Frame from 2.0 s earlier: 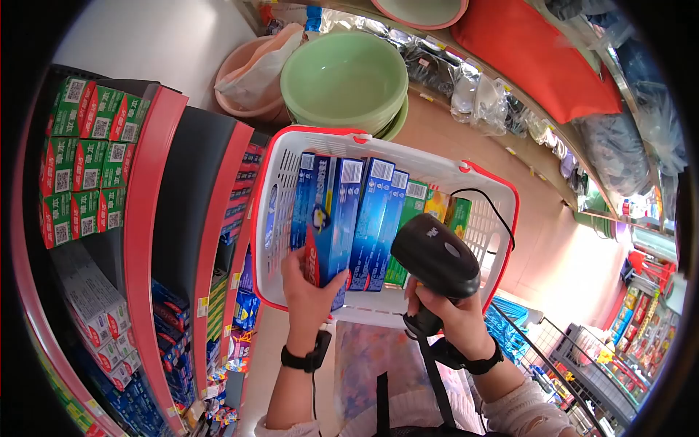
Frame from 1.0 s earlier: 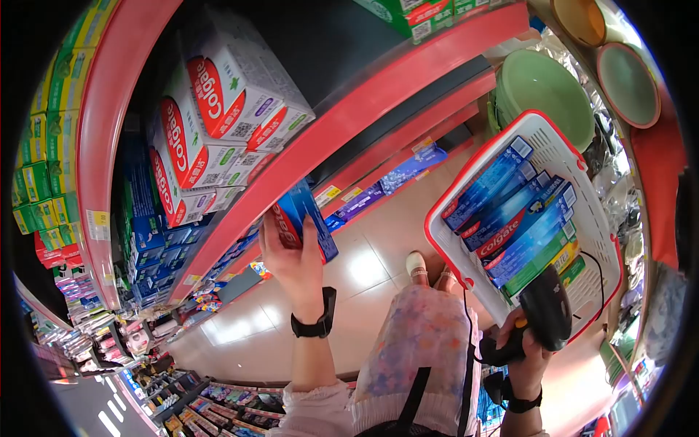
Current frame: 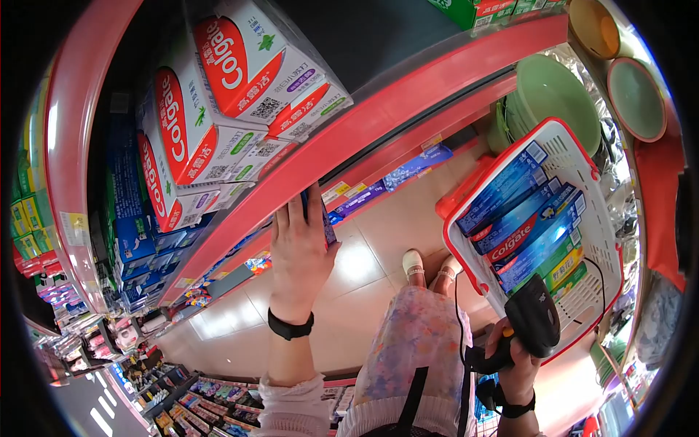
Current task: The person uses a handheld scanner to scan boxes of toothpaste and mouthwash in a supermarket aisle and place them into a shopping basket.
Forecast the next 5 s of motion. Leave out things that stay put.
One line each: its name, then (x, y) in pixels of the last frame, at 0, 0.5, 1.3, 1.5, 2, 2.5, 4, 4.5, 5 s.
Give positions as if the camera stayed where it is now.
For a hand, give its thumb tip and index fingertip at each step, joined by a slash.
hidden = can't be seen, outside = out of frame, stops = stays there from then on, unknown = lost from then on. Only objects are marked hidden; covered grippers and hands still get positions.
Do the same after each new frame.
black handheld barcode scanner: (532, 318) (530, 312) (568, 315) (580, 320) (607, 278) (608, 309) (553, 284) (559, 287) (572, 318)
blue Colgate toothpaste box: (318, 215) (308, 194) hidden hidden hidden hidden hidden hidden hidden
blue Colgate toothpaste box: (534, 231) (534, 231) (534, 231) (534, 231) (530, 229) (551, 217) (308, 229) (292, 208) hidden
left hand: (335, 242)/(311, 178) (317, 202)/(295, 161) (515, 272)/(529, 240) (546, 266)/(556, 223) (527, 263)/(519, 219) (543, 255)/(540, 216) (328, 248)/(280, 204) (306, 203)/(264, 184) (522, 283)/(524, 249)
right hand: (516, 342)/(505, 319) (516, 337)/(505, 312) (548, 334)/(553, 309) (569, 336)/(566, 312) (599, 289)/(595, 280) (600, 316)/(595, 306) (541, 301)/(532, 285) (548, 303)/(536, 288) (562, 334)/(557, 314)

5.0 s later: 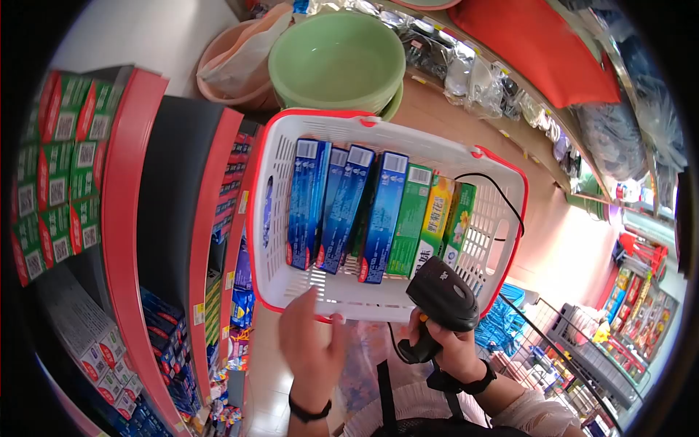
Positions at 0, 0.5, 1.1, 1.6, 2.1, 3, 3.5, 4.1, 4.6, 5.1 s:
black handheld barcode scanner: (442, 296) (517, 272) (495, 267) (471, 292) (380, 322) (365, 318) (375, 313) (409, 297) (456, 276) (411, 230)
blue Colgate toothpaste box: (383, 217) (380, 212) (402, 242) (245, 348) (189, 298) hidden hidden hidden hidden hidden
blue Colgate toothpaste box: (305, 203) (305, 203) (305, 203) (305, 203) (305, 203) (305, 203) (305, 203) (305, 203) (311, 187) (342, 190)
left hand: (336, 315)/(307, 291) (401, 230)/(367, 204) (411, 286)/(369, 259) (272, 362)/(238, 328) (162, 289)/(153, 281) (152, 276)/(151, 277) (152, 276)/(151, 276) (195, 291)/(168, 276) (323, 217)/(292, 199) (340, 234)/(310, 204)
right hand: (431, 328)/(418, 303) (506, 294)/(495, 271) (473, 308)/(472, 281) (460, 325)/(441, 299) (369, 354)/(361, 327) (356, 352)/(351, 326) (367, 347)/(359, 322) (396, 334)/(384, 305) (444, 308)/(426, 280) (398, 270)/(393, 256)

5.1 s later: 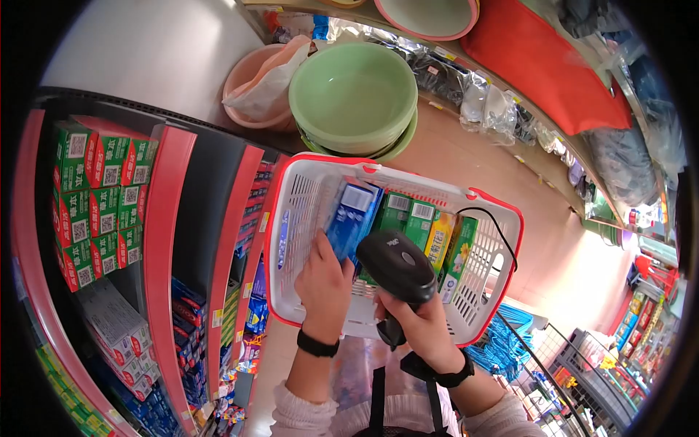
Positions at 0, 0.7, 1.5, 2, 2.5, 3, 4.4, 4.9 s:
black handheld barcode scanner: (396, 268) (360, 338) (261, 344) (233, 332) (197, 319) (245, 326) (442, 267) (344, 332)
blue Colgate toothpaste box: (348, 224) (289, 329) (225, 345) (214, 342) (200, 344) (202, 322) hidden hidden
blue Colgate toothpaste box: (369, 220) (369, 220) (369, 220) (369, 220) (369, 220) (369, 220) (367, 247) (260, 330)
left hand: (344, 262)/(319, 236) (284, 347)/(278, 319) (237, 367)/(233, 344) (231, 357)/(214, 346) (207, 351)/(196, 341) (192, 334)/(193, 321) (358, 281)/(342, 254) (247, 347)/(263, 329)
right hand: (382, 300)/(380, 288) (338, 366)/(344, 341) (262, 381)/(255, 348) (234, 362)/(229, 331) (197, 344)/(193, 323) (240, 347)/(240, 328) (429, 301)/(421, 285) (332, 374)/(335, 337)

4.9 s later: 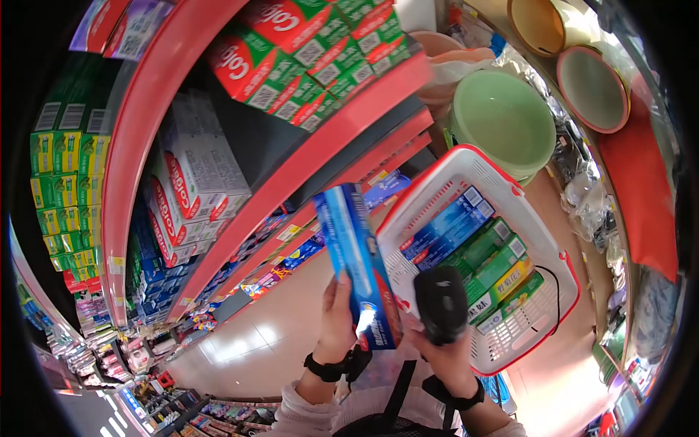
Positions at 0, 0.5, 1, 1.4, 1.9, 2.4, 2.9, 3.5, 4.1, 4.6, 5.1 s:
black handheld barcode scanner: (441, 304) (335, 256) (285, 223) (343, 256) (437, 301) (517, 317) (521, 308) (526, 287) (469, 346) (374, 283) (367, 223)
blue Colgate toothpaste box: (357, 265) (289, 262) (259, 243) hidden hidden hidden hidden hidden hidden hidden hidden
blue Colgate toothpaste box: (440, 224) (440, 224) (440, 224) (440, 224) (440, 224) (440, 224) (444, 220) (463, 236) (405, 280) (329, 236) (331, 238)
left hand: (342, 274)/(360, 266) (262, 247)/(278, 240) (257, 254)/(276, 239) (243, 237)/(256, 231) (318, 251)/(320, 245) (439, 235)/(433, 211) (449, 231)/(439, 213) (468, 255)/(446, 229) (431, 313)/(402, 287) (351, 262)/(336, 254) (314, 251)/(324, 236)
right hand: (408, 335)/(428, 304) (309, 295)/(325, 253) (268, 245)/(283, 212) (319, 282)/(334, 256) (406, 326)/(417, 300) (487, 330)/(495, 315) (496, 321)/(501, 310) (500, 303)/(505, 288) (420, 377)/(448, 340) (351, 312)/(386, 275) (343, 261)/(367, 218)

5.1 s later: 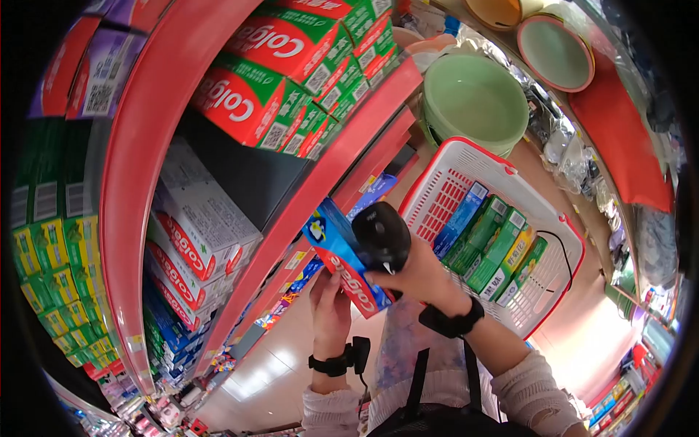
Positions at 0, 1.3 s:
black handheld barcode scanner: (381, 236) (405, 253)
left hand: (336, 276)/(339, 258) (314, 208)/(307, 192)
right hand: (369, 280)/(379, 231) (392, 284)/(399, 256)

